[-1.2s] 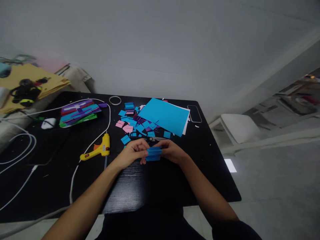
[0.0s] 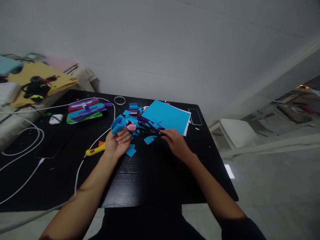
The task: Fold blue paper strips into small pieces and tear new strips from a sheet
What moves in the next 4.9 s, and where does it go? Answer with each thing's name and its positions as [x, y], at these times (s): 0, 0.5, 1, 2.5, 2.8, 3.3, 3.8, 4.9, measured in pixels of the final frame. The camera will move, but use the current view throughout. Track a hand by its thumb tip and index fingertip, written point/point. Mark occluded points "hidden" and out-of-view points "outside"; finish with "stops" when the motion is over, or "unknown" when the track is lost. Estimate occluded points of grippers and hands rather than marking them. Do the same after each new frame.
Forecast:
stack of small folded blue paper pieces: [118, 125] [120, 125] [121, 125] [151, 143] [147, 138] [153, 144] [151, 145] [139, 130]
black-handled scissors: [151, 132] [177, 126] [177, 128] stops
left hand: [121, 123]/[115, 132] [123, 125]/[116, 133] [125, 124]/[118, 133] [151, 145]/[148, 141] [147, 139]/[142, 136] [152, 146]/[147, 142] [152, 145]/[149, 142] [140, 132]/[137, 134]
right hand: [162, 136]/[158, 132] [182, 131]/[180, 129] [183, 133]/[180, 131] [160, 140]/[168, 140] [161, 140]/[162, 138] [159, 140]/[158, 139] [156, 146]/[155, 142] [150, 141]/[149, 134]

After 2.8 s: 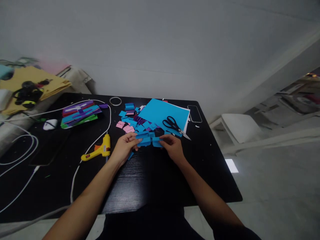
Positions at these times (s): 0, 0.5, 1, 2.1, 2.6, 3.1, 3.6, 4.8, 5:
stack of small folded blue paper pieces: [144, 140] [151, 145] [149, 147] [134, 132] [149, 144] [149, 143] [149, 143] [151, 150] [151, 149]
left hand: [144, 141]/[139, 138] [150, 148]/[145, 143] [149, 147]/[147, 143] [136, 134]/[133, 136] [149, 144]/[144, 143] [149, 144]/[143, 143] [149, 143]/[144, 143] [152, 147]/[147, 146] [151, 146]/[146, 146]
right hand: [159, 141]/[160, 138] [157, 141]/[156, 140] [154, 148]/[153, 143] [148, 142]/[147, 135] [154, 142]/[155, 141] [154, 141]/[159, 141] [153, 144]/[154, 133] [150, 149]/[147, 148] [150, 149]/[149, 146]

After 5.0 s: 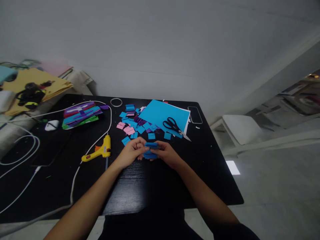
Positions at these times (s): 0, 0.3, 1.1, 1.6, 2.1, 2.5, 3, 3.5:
stack of small folded blue paper pieces: [150, 150] [152, 148] [150, 141] [121, 98] [128, 106] [130, 109] stops
left hand: [151, 147]/[146, 147] [151, 144]/[147, 145] [145, 140]/[145, 140] [121, 99]/[117, 100] [127, 106]/[125, 105] [127, 110]/[129, 109] [130, 108]/[129, 106] [124, 105]/[126, 102]
right hand: [150, 151]/[149, 148] [151, 148]/[150, 146] [148, 141]/[149, 140] [133, 105]/[132, 107] [132, 114]/[131, 110] [132, 115]/[131, 108] [131, 115]/[131, 107] [131, 113]/[132, 102]

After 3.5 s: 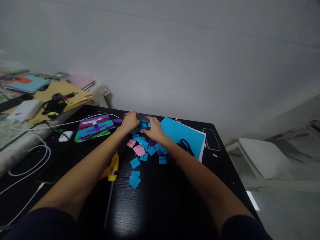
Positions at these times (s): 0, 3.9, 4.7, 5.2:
large blue paper sheet: [182, 137] [196, 128] [185, 124] [177, 132]
left hand: [137, 121]/[139, 117] [129, 126]/[128, 126] [161, 131]/[158, 127] [148, 126]/[162, 122]

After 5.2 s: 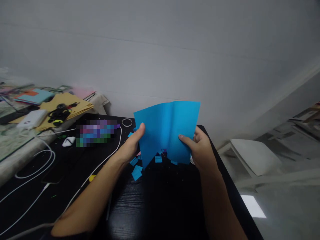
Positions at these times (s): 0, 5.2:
left hand: [142, 124]/[155, 123] [112, 157]/[115, 154]

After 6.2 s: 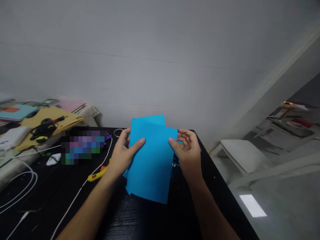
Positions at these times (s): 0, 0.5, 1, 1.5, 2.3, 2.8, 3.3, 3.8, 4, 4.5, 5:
large blue paper sheet: [150, 159] [153, 161] [154, 157] [151, 161] [147, 162] [149, 162] [148, 162] [148, 163] [154, 165] [156, 175] [156, 172]
left hand: [144, 138]/[138, 129] [143, 139]/[139, 129] [154, 152]/[147, 133] [153, 151]/[148, 136] [148, 146]/[145, 137] [148, 146]/[143, 138] [148, 147]/[144, 139] [148, 146]/[144, 139] [145, 144]/[139, 130] [149, 154]/[158, 149] [148, 153]/[156, 149]
right hand: [170, 138]/[177, 131] [169, 142]/[169, 145] [163, 141]/[164, 145] [165, 141]/[172, 130] [165, 140]/[162, 135] [167, 140]/[162, 133] [167, 141]/[163, 133] [167, 140]/[163, 133] [162, 144]/[157, 138] [153, 153]/[151, 149] [152, 153]/[153, 147]

